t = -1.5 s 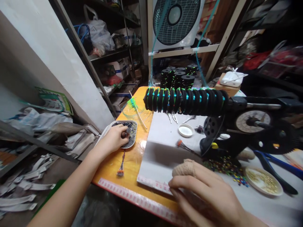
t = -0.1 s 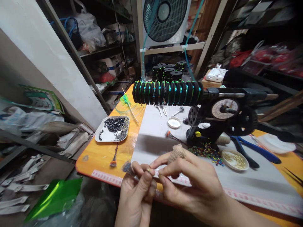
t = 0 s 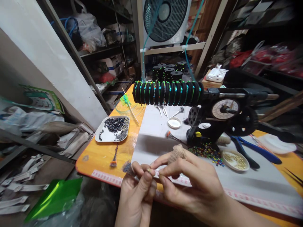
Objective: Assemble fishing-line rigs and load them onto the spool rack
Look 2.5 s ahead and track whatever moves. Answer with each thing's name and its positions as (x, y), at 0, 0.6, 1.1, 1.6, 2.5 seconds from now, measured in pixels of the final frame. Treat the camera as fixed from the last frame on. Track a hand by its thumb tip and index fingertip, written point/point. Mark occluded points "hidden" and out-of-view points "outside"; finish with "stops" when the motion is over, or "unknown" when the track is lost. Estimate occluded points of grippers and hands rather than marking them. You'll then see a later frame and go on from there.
gray rubber line-stopper bundle: (127, 168) (128, 168) (128, 168) (128, 168) (112, 190)
left hand: (151, 171)/(142, 177) (152, 171)/(142, 177) (151, 171)/(142, 177) (153, 171)/(142, 178) (145, 192)/(139, 168)
right hand: (162, 177)/(162, 181) (162, 176)/(163, 181) (162, 176)/(163, 182) (162, 174)/(160, 178) (161, 184)/(155, 189)

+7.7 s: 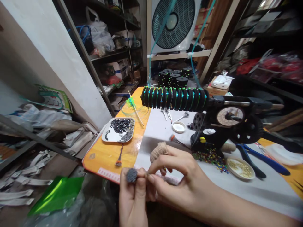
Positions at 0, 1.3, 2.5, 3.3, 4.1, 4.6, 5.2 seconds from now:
gray rubber line-stopper bundle: (132, 175) (115, 188) (112, 194) (114, 162) (135, 193) (138, 200) (110, 210)
orange rubber line-stopper bundle: (118, 163) (118, 163) (118, 163) (124, 158) (142, 171) (142, 171) (114, 187)
left hand: (140, 174)/(142, 175) (126, 182)/(129, 185) (131, 187)/(132, 191) (121, 159)/(121, 159) (146, 171)/(143, 166) (146, 173)/(144, 170) (129, 178)/(129, 186)
right hand: (152, 177)/(149, 183) (150, 181)/(146, 186) (150, 187)/(146, 193) (153, 169)/(151, 175) (152, 172)/(150, 175) (151, 170)/(149, 176) (152, 176)/(146, 180)

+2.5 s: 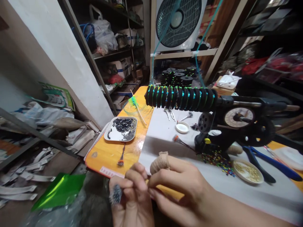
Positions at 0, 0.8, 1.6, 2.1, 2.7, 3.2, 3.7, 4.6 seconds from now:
gray rubber line-stopper bundle: (116, 195) (117, 161) (139, 194) (142, 202) (114, 212) (117, 190) (122, 190) (115, 161)
orange rubber line-stopper bundle: (121, 162) (127, 158) (145, 171) (146, 172) (118, 188) (125, 169) (130, 169) (124, 158)
left hand: (135, 189)/(136, 193) (124, 159)/(124, 159) (150, 172)/(146, 166) (150, 174)/(147, 170) (134, 179)/(133, 187) (136, 172)/(139, 179) (144, 175)/(144, 180) (119, 160)/(119, 153)
right hand: (155, 189)/(151, 196) (158, 170)/(156, 177) (157, 173)/(154, 177) (156, 172)/(154, 178) (156, 177)/(151, 182) (157, 172)/(153, 179) (157, 177)/(150, 178) (164, 171)/(163, 178)

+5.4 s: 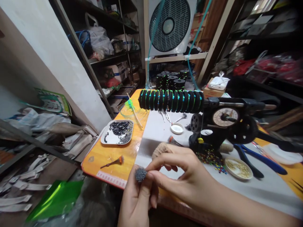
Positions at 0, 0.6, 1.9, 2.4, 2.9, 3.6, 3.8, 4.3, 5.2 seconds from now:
gray rubber line-stopper bundle: (140, 175) (122, 173) (91, 208) (111, 193) (124, 182) (141, 178) (130, 177) (138, 177) (135, 196)
left hand: (149, 173)/(152, 177) (134, 171)/(137, 189) (106, 202)/(112, 202) unknown
right hand: (150, 170)/(148, 176) (151, 168)/(147, 173) (152, 178)/(147, 181) (145, 214)/(139, 214) (158, 170)/(156, 179) (153, 173)/(149, 180) (152, 170)/(150, 178) (149, 169)/(148, 178) (157, 165)/(158, 175)

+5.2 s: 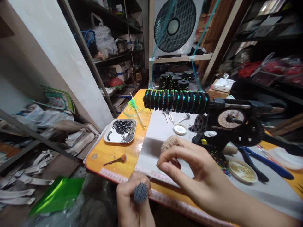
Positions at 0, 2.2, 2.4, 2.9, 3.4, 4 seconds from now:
gray rubber line-stopper bundle: (140, 193) hidden (107, 213) (97, 157) (93, 132) (108, 129)
right hand: (162, 164)/(163, 173) (159, 187)/(153, 188) (168, 171)/(159, 175) (148, 194)/(141, 202) (158, 166)/(153, 174) (160, 165)/(157, 174)

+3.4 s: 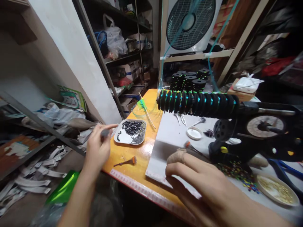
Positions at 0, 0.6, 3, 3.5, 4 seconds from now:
gray rubber line-stopper bundle: (105, 133) (118, 129) (145, 189) (146, 186) (147, 183)
left hand: (112, 133)/(119, 131) (125, 130)/(121, 132) (167, 187)/(164, 188) unknown
right hand: (176, 176)/(170, 186) (179, 176)/(175, 186) (191, 177)/(182, 172) (195, 186)/(170, 172) (178, 186)/(178, 196)

